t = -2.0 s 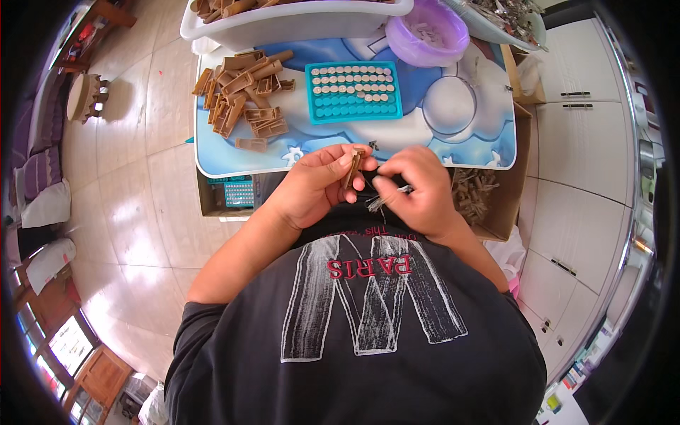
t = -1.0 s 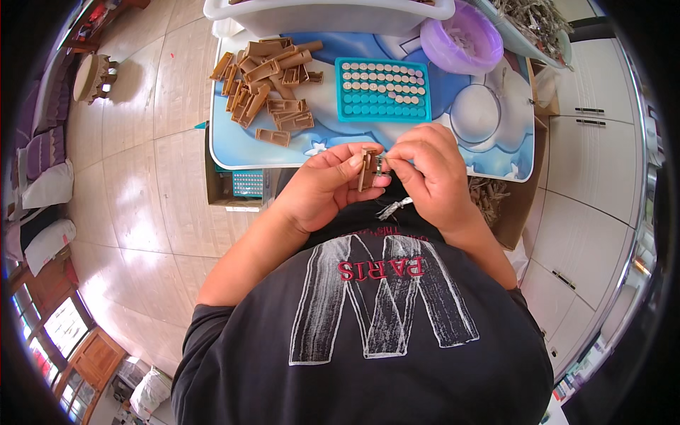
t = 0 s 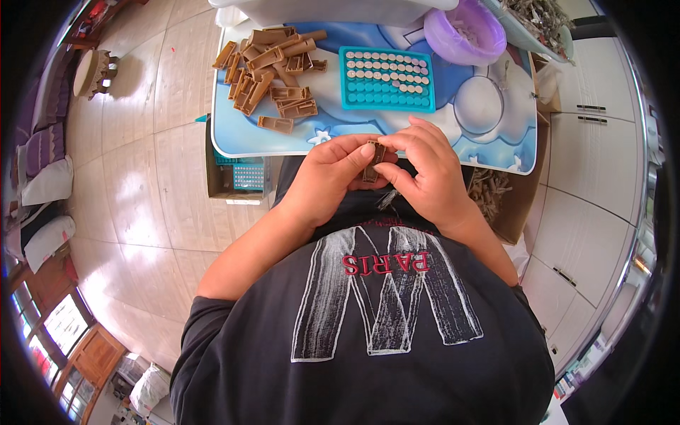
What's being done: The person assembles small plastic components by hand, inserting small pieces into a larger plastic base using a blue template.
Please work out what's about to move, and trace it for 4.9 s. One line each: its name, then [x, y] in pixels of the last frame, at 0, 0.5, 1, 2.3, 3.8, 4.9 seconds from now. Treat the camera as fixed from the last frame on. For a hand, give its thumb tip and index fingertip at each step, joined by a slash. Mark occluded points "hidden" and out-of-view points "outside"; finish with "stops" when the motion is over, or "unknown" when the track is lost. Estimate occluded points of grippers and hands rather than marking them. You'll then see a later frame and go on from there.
brown plastic casing half: [373, 161] [363, 146] [361, 143] [365, 135] stops
LED wire string with circuit board: [388, 198] [381, 198] [375, 198] [375, 172] stops
left hand: [369, 144]/[388, 142] [353, 129]/[367, 125] [350, 127]/[365, 123] [358, 125]/[370, 116] stops
right hand: [382, 165]/[390, 144] [375, 175]/[385, 166] [375, 172]/[375, 164] [424, 98]/[428, 91] [375, 133]/[372, 122] [377, 129]/[383, 123]

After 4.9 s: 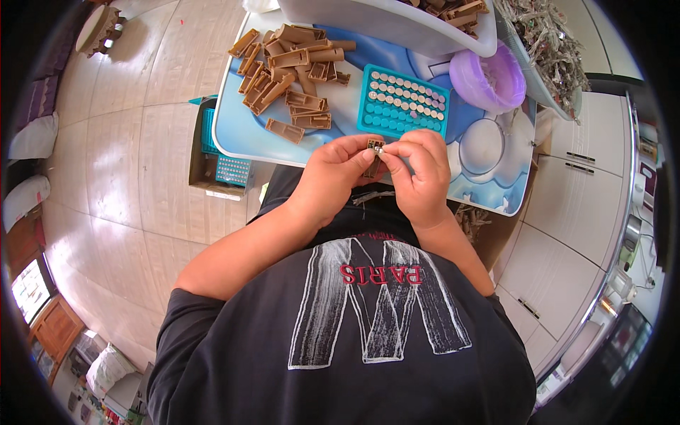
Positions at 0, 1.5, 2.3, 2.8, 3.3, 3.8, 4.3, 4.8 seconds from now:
brown plastic casing half: [373, 158] [348, 160] [412, 205] [398, 181] [396, 173] [397, 177] [411, 186] [427, 180]
LED wire string with circuit board: [371, 197] [356, 203] [387, 231] [390, 230] [380, 217] [375, 216] [387, 218] [401, 221]
brown plastic casing cover: hidden [336, 53] [435, 190] [422, 177] [405, 175] [403, 179] [415, 184] [429, 177]
left hand: [368, 148]/[381, 140] [346, 142]/[360, 144] [414, 184]/[422, 188] [395, 158]/[415, 171] [392, 154]/[408, 158] [394, 158]/[411, 159] [407, 197]/[413, 152] [415, 191]/[410, 180]
right hand: [386, 155]/[394, 152] [319, 51]/[328, 42] [439, 169]/[439, 173] [412, 205]/[421, 152] [401, 197]/[419, 154] [400, 201]/[416, 158] [412, 196]/[421, 163] [448, 181]/[435, 164]

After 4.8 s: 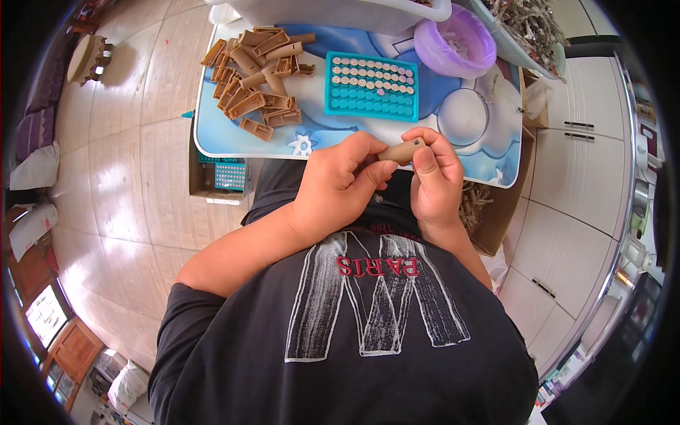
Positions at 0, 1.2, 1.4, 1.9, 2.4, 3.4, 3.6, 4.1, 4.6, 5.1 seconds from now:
brown plastic casing half: [401, 154] [370, 160] [371, 159] [367, 157] [369, 149] [369, 155] [369, 157] [373, 156] [376, 157] [377, 161]
LED wire string with circuit board: [378, 199] [358, 200] [357, 198] [353, 197] [370, 190] [364, 198] stops
brown plastic casing cover: [402, 151] [373, 159] [373, 158] [370, 156] [371, 149] [371, 155] [371, 157] [375, 156] [378, 157] [379, 161]
small clear plastic tab: hidden hidden hidden hidden [395, 145] [388, 148] [385, 150] [388, 148] [402, 155] [415, 162]
left hand: [390, 167]/[383, 156] [372, 140]/[387, 147] [372, 139]/[387, 146] [368, 137]/[382, 144] [359, 127]/[388, 127] [359, 135]/[383, 137] [361, 136]/[385, 139] [365, 135]/[390, 140] [370, 137]/[394, 144] [369, 139]/[393, 143]
right hand: [421, 151]/[407, 137] [465, 71]/[464, 61] [465, 46]/[457, 39] [471, 34]/[470, 26] [412, 130]/[425, 118] [401, 153]/[408, 147] [394, 154]/[402, 150] [394, 155]/[402, 152] stops

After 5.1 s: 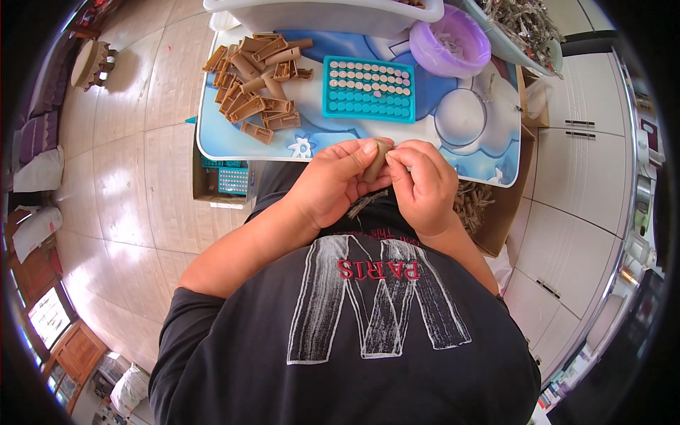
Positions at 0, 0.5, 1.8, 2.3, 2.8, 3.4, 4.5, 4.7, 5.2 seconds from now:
brown plastic casing half: [375, 161] [409, 182] hidden hidden hidden hidden hidden hidden hidden
brown plastic casing cover: [377, 161] [411, 180] hidden hidden hidden hidden hidden hidden hidden
brown plastic casing half: [257, 132] [257, 132] [257, 132] [278, 123] [304, 142] [338, 167] [338, 160] [347, 160] [351, 162]
LED wire string with circuit board: hidden hidden [492, 88] [492, 88] [498, 100] [360, 198] [351, 201] [350, 209] [356, 213]
left hand: [367, 140]/[391, 144] [390, 152]/[400, 157] [254, 121]/[248, 106] [265, 142]/[257, 132] [315, 140]/[325, 124] [358, 139]/[371, 148] [334, 132]/[357, 133] [330, 121]/[364, 130] [338, 128]/[370, 132]
right hand: [389, 160]/[398, 155] [433, 177]/[430, 158] [471, 167]/[474, 160] [483, 121]/[487, 121] [491, 117]/[493, 115] [385, 213]/[382, 202] [377, 164]/[385, 158] [369, 158]/[374, 155] [368, 154]/[375, 151]

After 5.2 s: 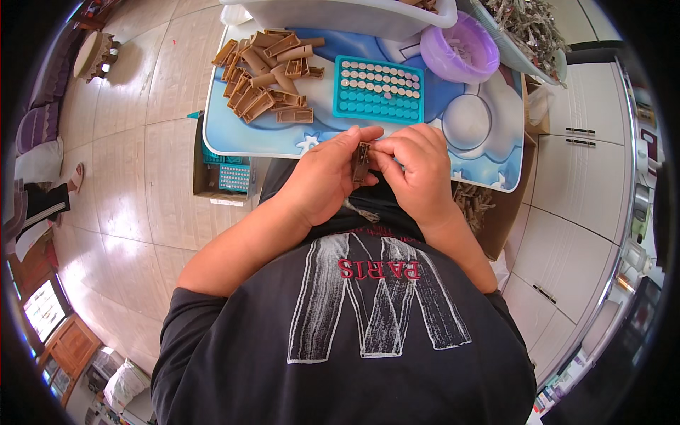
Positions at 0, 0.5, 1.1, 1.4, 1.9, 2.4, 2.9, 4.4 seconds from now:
brown plastic casing half: [360, 161] [361, 165] [352, 141] [352, 141] [352, 140] [352, 139] [360, 159] [359, 138]
LED wire string with circuit board: [364, 212] [366, 215] [355, 187] [358, 184] [355, 194] [354, 198] [353, 202] [359, 189]
left hand: [349, 127]/[380, 132] [362, 142]/[376, 134] [344, 120]/[359, 110] [342, 119]/[357, 109] unknown
right hand: [378, 154]/[385, 152] [376, 154]/[386, 155] [365, 170]/[375, 157] [365, 169]/[376, 158] [363, 170]/[373, 159] [359, 172]/[358, 158] [374, 141]/[375, 131] [393, 95]/[395, 85]

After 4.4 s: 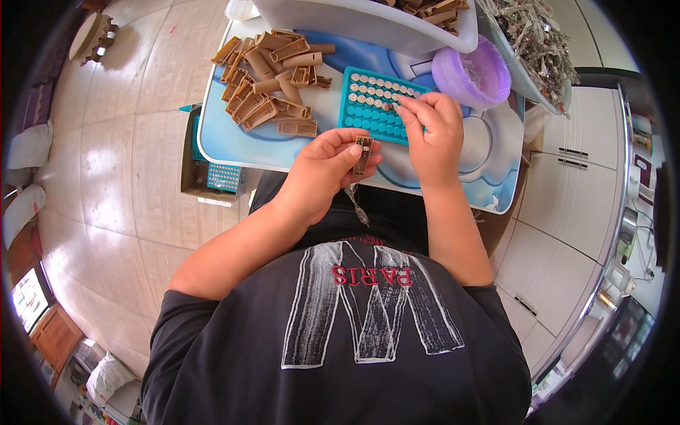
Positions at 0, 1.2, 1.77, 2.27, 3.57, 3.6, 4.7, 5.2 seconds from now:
brown plastic casing half: [361, 155] [362, 154] [362, 154] [362, 155] [362, 156] [361, 156] [340, 164] [339, 161]
LED wire string with circuit board: [358, 208] [359, 208] [358, 208] [358, 208] [358, 210] [357, 210] [339, 215] [335, 216]
brown plastic casing cover: [303, 60] [303, 60] [303, 60] [303, 60] [303, 60] [303, 60] [303, 60] [340, 58]
right hand: [400, 114]/[404, 104] [397, 109]/[402, 104] [394, 121]/[400, 116] [370, 147]/[378, 143] [374, 146]/[383, 144] [373, 146]/[382, 144] [344, 87]/[349, 74] [357, 82]/[359, 59]

